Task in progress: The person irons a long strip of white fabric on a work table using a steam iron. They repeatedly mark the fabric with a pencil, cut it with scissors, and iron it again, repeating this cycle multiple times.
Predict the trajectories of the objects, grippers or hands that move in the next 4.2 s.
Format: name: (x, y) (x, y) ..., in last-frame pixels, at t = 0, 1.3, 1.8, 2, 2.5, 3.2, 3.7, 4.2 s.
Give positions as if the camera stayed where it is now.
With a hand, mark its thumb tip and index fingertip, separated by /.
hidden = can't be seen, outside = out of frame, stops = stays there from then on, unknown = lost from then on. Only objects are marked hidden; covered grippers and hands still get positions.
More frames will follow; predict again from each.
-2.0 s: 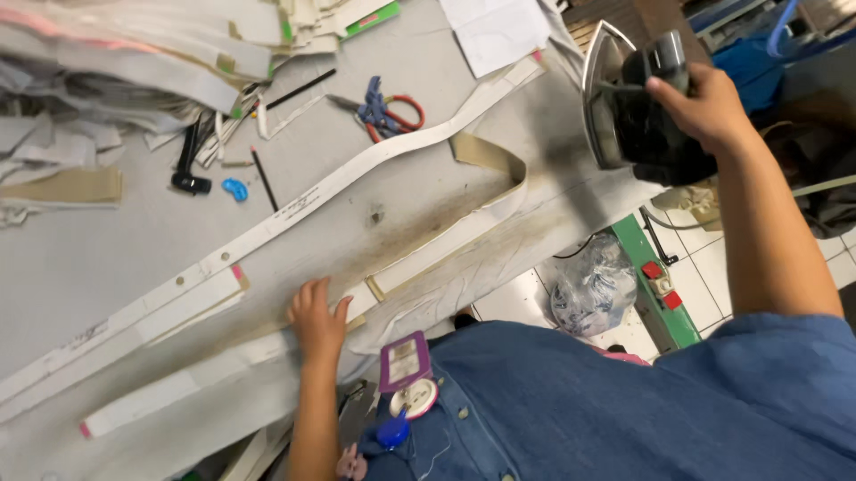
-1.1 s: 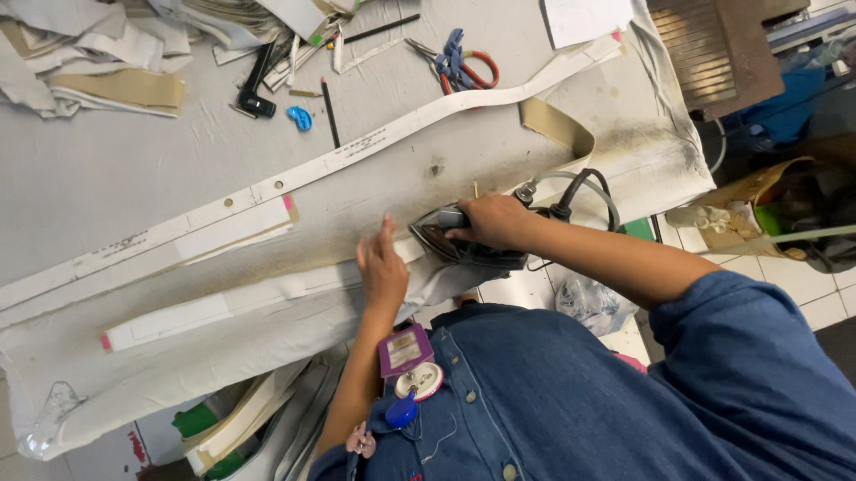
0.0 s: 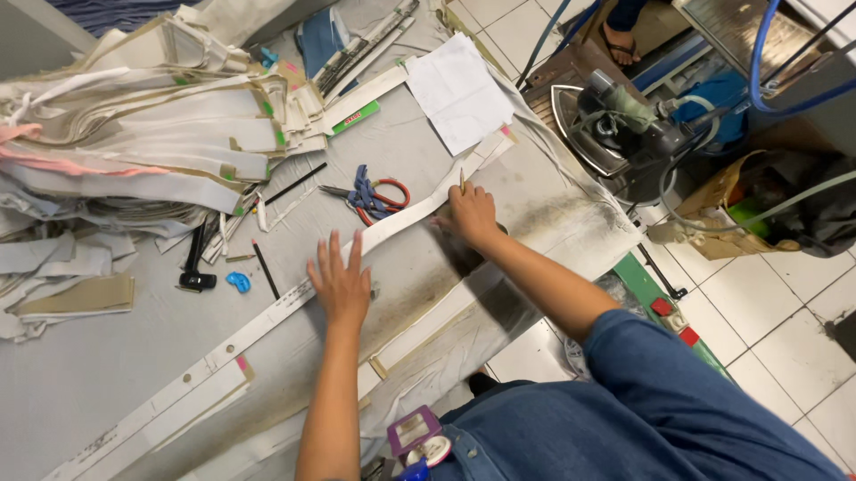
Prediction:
short yellow pencil: (461, 179) (654, 286) (582, 259) (544, 271) (417, 391) outside outside outside
long cardboard template strip: (247, 334) (269, 234) (282, 233) (281, 238) (265, 235) stops
white and tan fabric strip: (379, 367) (423, 360) (448, 365) (434, 364) (428, 355) outside outside outside
left hand: (369, 278)/(358, 241) (479, 182)/(489, 195) (511, 272)/(511, 254) (420, 247)/(433, 249) (451, 283)/(438, 248) outside outside outside
right hand: (439, 230)/(457, 208) (626, 324)/(610, 313) (525, 273)/(521, 279) (497, 292)/(496, 299) (443, 330)/(443, 327) outside outside outside

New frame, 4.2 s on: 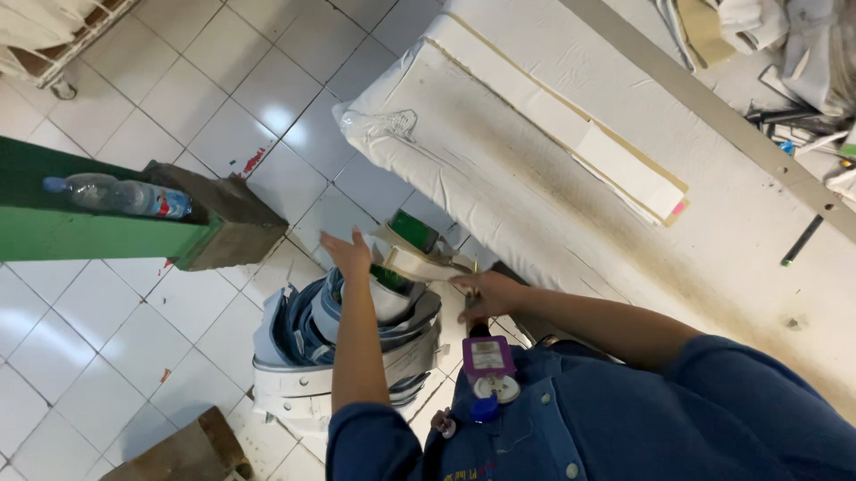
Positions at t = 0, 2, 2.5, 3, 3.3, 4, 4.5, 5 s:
short yellow pencil: (475, 277) hidden hidden outside (789, 380) (821, 397) (817, 395) (751, 353)
white and tan fabric strip: (555, 120) (678, 208) (606, 282) (592, 269) (600, 261) (599, 257) (567, 262) (601, 252)
left hand: (357, 228)/(318, 234) outside unknown
right hand: (459, 328)/(451, 288) outside outside outside (763, 379)/(768, 379) (780, 378)/(783, 387) (777, 376)/(780, 386) (729, 370)/(754, 364)

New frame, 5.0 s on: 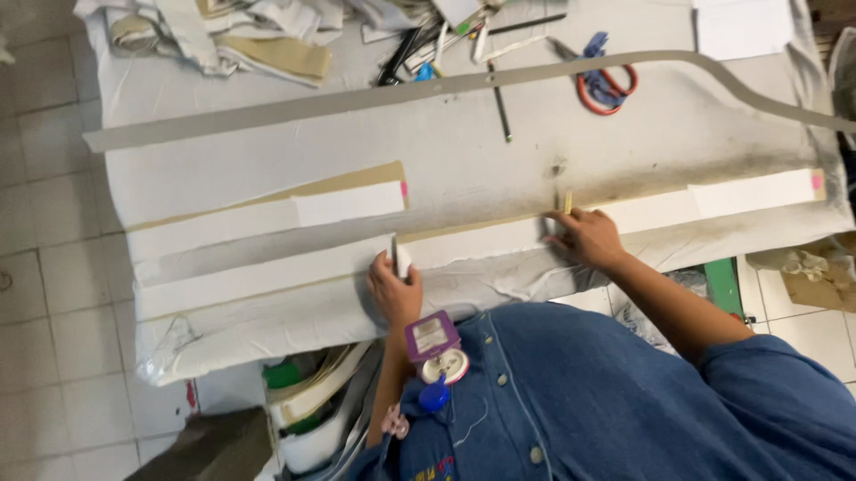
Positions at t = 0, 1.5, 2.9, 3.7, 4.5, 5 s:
short yellow pencil: (567, 203) (484, 191) (484, 191) (593, 117) hidden hidden
long cardboard template strip: (468, 81) (468, 81) (468, 81) (471, 130) (505, 159) (400, 262)
red-handled scissors: (598, 76) (393, 217) (461, 153) (551, 72) stops
small white fabric scrap: hidden hidden (339, 323) (395, 140) stops
left hand: (413, 280)/(386, 262) (387, 272)/(382, 273) (335, 326)/(332, 328) (409, 273)/(397, 250) (271, 175)/(279, 150) (193, 323)/(145, 344)
right hand: (556, 239)/(563, 221) (425, 220)/(387, 206) (484, 177)/(469, 145) (583, 152)/(584, 131) (816, 153)/(827, 120) (545, 251)/(546, 230)

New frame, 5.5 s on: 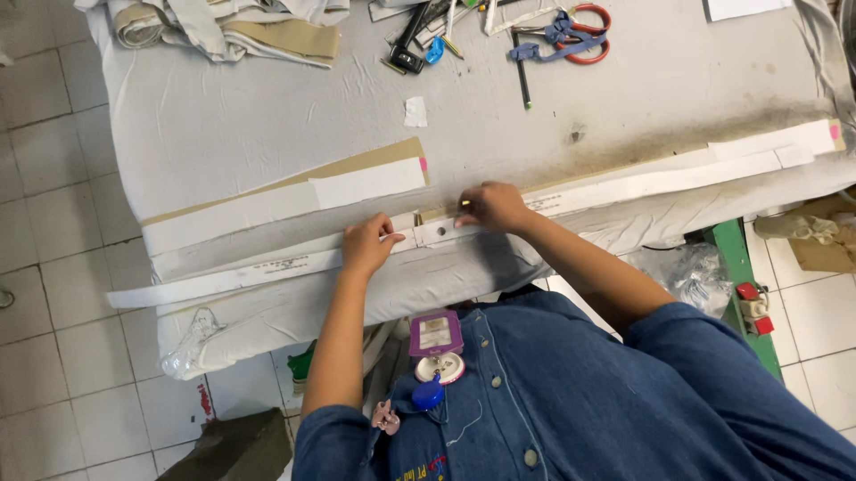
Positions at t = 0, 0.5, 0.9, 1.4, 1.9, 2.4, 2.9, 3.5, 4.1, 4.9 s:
steam iron: hidden hidden hidden outside outside outside outside outside outside (796, 155)
short yellow pencil: (465, 203) (470, 201) (471, 197) (642, 155) (787, 113) (797, 125) (829, 137) outside outside outside
long cardboard template strip: (419, 235) (421, 233) (421, 231) (413, 232) (430, 226) (463, 226) (479, 222) (415, 235) stops
left hand: (405, 248)/(392, 241) (402, 243)/(390, 239) (406, 242)/(390, 237) (428, 241)/(414, 240) (426, 234)/(398, 232) (684, 194)/(691, 186) (759, 174)/(768, 155) (770, 163)/(789, 145) (767, 174)/(779, 153) (662, 185)/(656, 167)
right hand: (460, 228)/(468, 215) (466, 228)/(474, 214) (467, 226)/(476, 212) (633, 191)/(640, 173) (761, 147)/(771, 132) (782, 152)/(786, 142) (816, 140)/(819, 140) outside outside (836, 155)/(824, 135)

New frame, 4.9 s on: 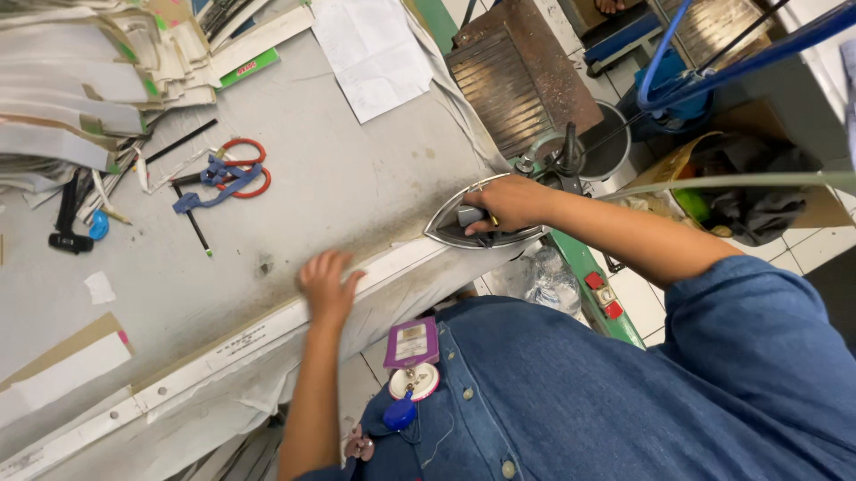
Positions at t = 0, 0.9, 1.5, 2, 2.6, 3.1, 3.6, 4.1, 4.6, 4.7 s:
steam iron: (488, 216) (427, 243) (391, 264) (306, 309) (310, 309) (242, 334) (234, 344) (219, 350) (188, 368) (184, 369)
short yellow pencil: (492, 218) (420, 245) (376, 268) (279, 326) (279, 325) (201, 362) (192, 369) (172, 374) (136, 399) (131, 400)
left hand: (369, 283)/(358, 267) (361, 306)/(357, 290) (333, 323)/(322, 303) (257, 357)/(249, 346) (255, 354)/(247, 333) (185, 381)/(182, 384) (165, 406)/(134, 375) (143, 406)/(140, 413) (58, 451)/(46, 442) (111, 428)/(95, 414)
right hand: (472, 242)/(473, 215) (398, 272)/(403, 245) (362, 295)/(368, 268) (262, 354)/(271, 321) (255, 346)/(265, 320) (186, 389)/(195, 357) (170, 398)/(186, 368) (154, 406)/(166, 369) (120, 430)/(130, 395) (114, 435)/(126, 395)

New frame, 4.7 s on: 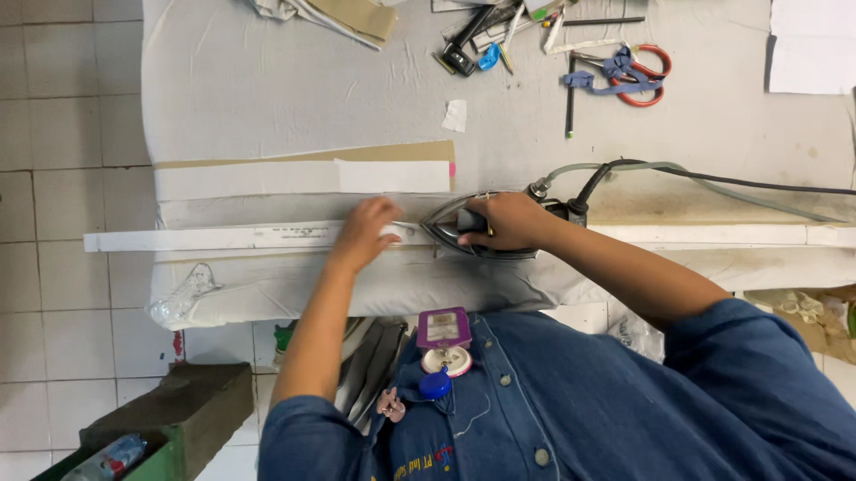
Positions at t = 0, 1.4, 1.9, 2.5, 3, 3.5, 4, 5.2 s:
steam iron: (484, 227) (395, 226) (408, 226) (331, 227) (228, 234) (233, 232) (335, 240) outside
short yellow pencil: (488, 227) (401, 226) (416, 223) (333, 224) (210, 229) (269, 234) (331, 239) hidden
left hand: (389, 243)/(388, 224) (162, 236)/(120, 233) (318, 254)/(322, 241) (281, 255)/(281, 232) (190, 259)/(184, 245) (188, 257)/(147, 236) (249, 253)/(237, 233) (516, 252)/(510, 242)
right hand: (466, 249)/(472, 221) (377, 240)/(384, 219) (393, 242)/(400, 214) (312, 245)/(325, 220) (190, 249)/(211, 221) (177, 230)/(219, 213) (310, 260)/(328, 233) outside

